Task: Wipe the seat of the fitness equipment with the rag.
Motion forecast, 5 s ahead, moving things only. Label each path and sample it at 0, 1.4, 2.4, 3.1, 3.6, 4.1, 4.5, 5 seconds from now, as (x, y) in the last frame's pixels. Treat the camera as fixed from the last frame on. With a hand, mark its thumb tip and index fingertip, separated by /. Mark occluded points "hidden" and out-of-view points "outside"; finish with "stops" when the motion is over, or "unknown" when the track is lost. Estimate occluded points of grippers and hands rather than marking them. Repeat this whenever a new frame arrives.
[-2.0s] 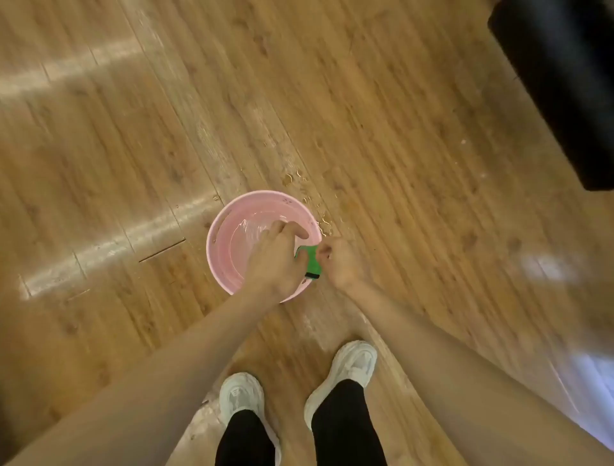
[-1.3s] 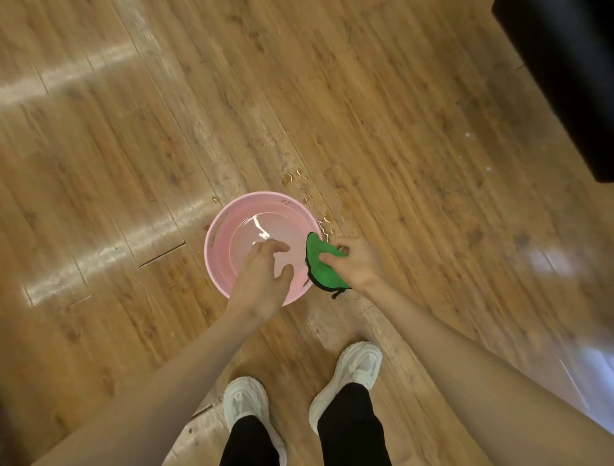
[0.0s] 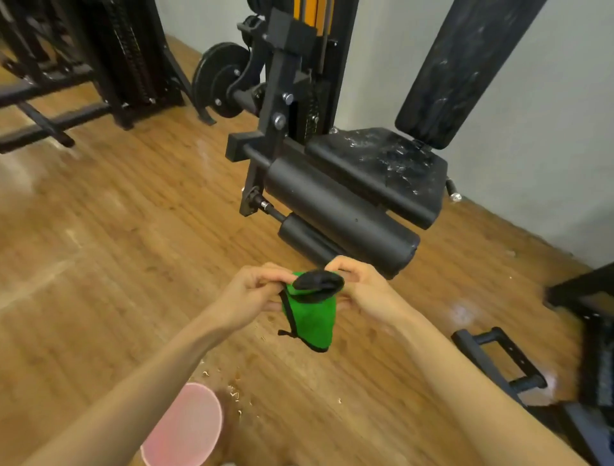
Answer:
green rag with black trim: (311, 309) (385, 194) (409, 192) (431, 206) (429, 207) (425, 203) (423, 206) (411, 209)
left hand: (283, 285)/(303, 288) (370, 196)/(366, 175) (388, 178)/(402, 158) (402, 192)/(413, 180) (393, 201)/(409, 194) (382, 201)/(408, 193) (388, 199)/(407, 190) (388, 198)/(404, 189)
right hand: (324, 286)/(321, 285) (399, 207)/(397, 205) (416, 189)/(410, 190) (424, 215)/(433, 200) (416, 210)/(430, 198) (415, 205)/(424, 195) (412, 208)/(424, 196) (404, 213)/(405, 200)

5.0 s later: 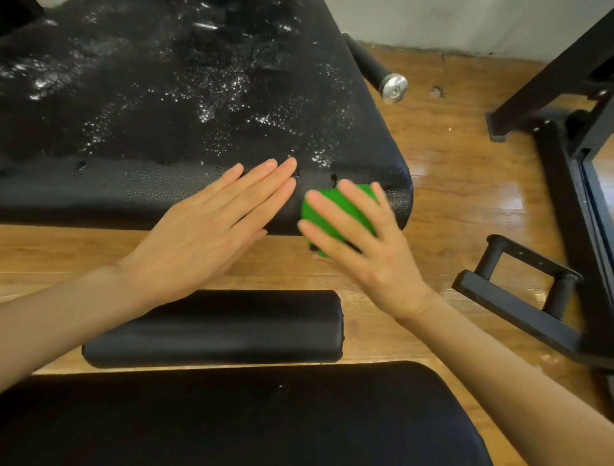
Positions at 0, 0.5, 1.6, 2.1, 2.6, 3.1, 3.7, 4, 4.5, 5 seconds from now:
green rag with black trim: (339, 217) (371, 219) (357, 177) (271, 202) (318, 224) (273, 199) (269, 169) (239, 165) (214, 199) (212, 215)
left hand: (261, 217)/(285, 168) (261, 218)/(283, 166) (247, 215)/(249, 147) (208, 213)/(213, 145) (208, 213)/(212, 145) (153, 213)/(153, 140) (154, 211)/(153, 142) (134, 212)/(134, 140) (127, 210)/(125, 140) (128, 211)/(123, 139)
right hand: (323, 230)/(308, 206) (367, 230)/(346, 207) (337, 194)/(348, 138) (267, 225)/(246, 180) (344, 230)/(295, 221) (283, 216)/(232, 178) (260, 195)/(252, 138) (234, 192)/(225, 135) (222, 222)/(177, 188) (244, 222)/(190, 217)

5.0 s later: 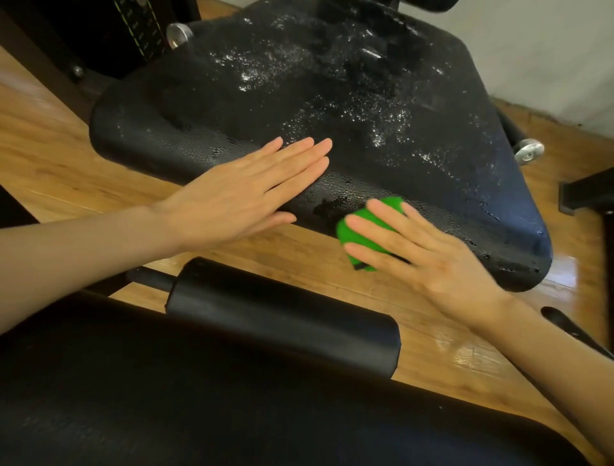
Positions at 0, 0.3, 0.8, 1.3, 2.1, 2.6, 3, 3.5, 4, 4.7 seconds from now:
green rag with black trim: (371, 232) (348, 230) (370, 201) (291, 152) (334, 208) (261, 209) (241, 169) (268, 169) (212, 177) (188, 166)
left hand: (295, 206)/(323, 149) (292, 206)/(319, 150) (253, 193)/(273, 133) (244, 184)/(248, 112) (218, 172)/(218, 104) (218, 170)/(218, 105) (181, 141)/(164, 71) (179, 142)/(168, 73) (170, 133)/(169, 75) (141, 123)/(121, 65)
right hand: (395, 245)/(353, 229) (370, 240)/(330, 225) (362, 225)/(358, 176) (276, 173)/(279, 124) (335, 217)/(299, 180) (269, 206)/(237, 196) (230, 189)/(213, 141) (248, 187)/(252, 130) (211, 186)/(176, 155) (179, 167)/(161, 158)

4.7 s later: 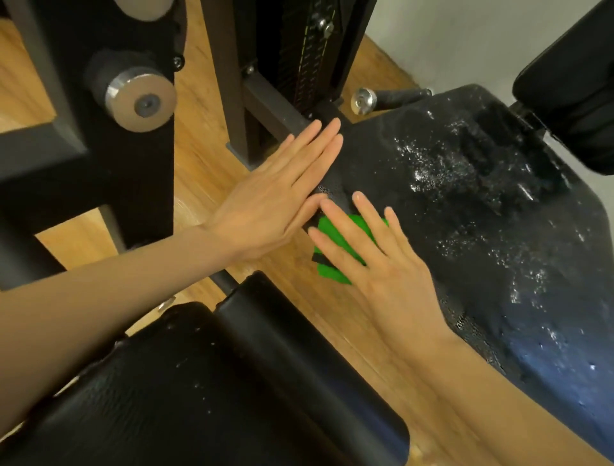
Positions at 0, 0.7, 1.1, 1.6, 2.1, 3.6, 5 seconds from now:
green rag with black trim: (347, 247) (355, 203) (370, 225) (375, 229) (320, 159) (304, 153) (355, 149)
left hand: (323, 186)/(335, 133) (322, 188)/(332, 133) (324, 187)/(333, 133) (330, 229)/(291, 187) (376, 247)/(314, 221) (399, 265)/(335, 245) (346, 195)/(324, 148)
right hand: (346, 251)/(321, 221) (342, 213)/(353, 166) (353, 241)/(360, 191) (364, 248)/(356, 190) (310, 164)/(297, 120) (293, 158)/(277, 120) (348, 145)/(354, 110)

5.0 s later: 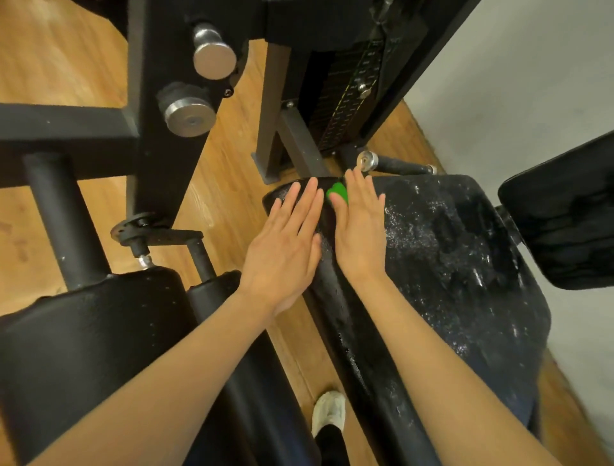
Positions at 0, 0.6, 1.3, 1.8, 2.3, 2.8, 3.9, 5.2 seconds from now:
green rag with black trim: (341, 198) (341, 264) (351, 293) (363, 263) (364, 306) (379, 308) (418, 332) (443, 379)
left hand: (318, 230)/(315, 189) (317, 232)/(324, 192) (331, 237)/(346, 207) (334, 240)/(347, 211) (355, 281)/(372, 253) (349, 284)/(372, 260) (372, 307)/(391, 282) (411, 348)/(423, 336)
right hand: (335, 193)/(350, 168) (332, 270)/(348, 238) (344, 302)/(358, 268) (351, 259)/(371, 234) (355, 303)/(377, 281) (372, 304)/(395, 286) (408, 319)/(428, 306) (438, 368)/(457, 354)

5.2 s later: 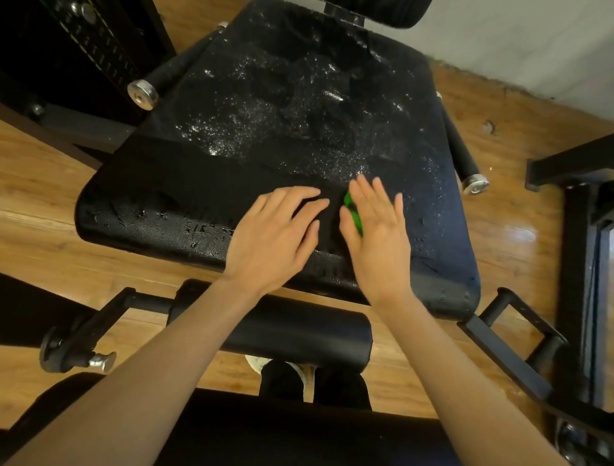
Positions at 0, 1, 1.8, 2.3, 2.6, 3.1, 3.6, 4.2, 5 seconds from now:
green rag with black trim: (358, 211) (383, 238) (405, 221) (422, 275) (437, 255) (459, 253) (451, 197) (444, 239) (447, 209)
left hand: (312, 219)/(318, 198) (309, 221)/(319, 201) (368, 230)/(374, 213) (365, 233)/(371, 219) stops
right hand: (345, 210)/(354, 181) (372, 235)/(378, 204) (392, 220)/(399, 192) (408, 275)/(414, 238) (422, 253)/(430, 220) (448, 246)/(452, 218) (438, 195)/(448, 171) (430, 242)/(431, 209) (432, 206)/(435, 178)

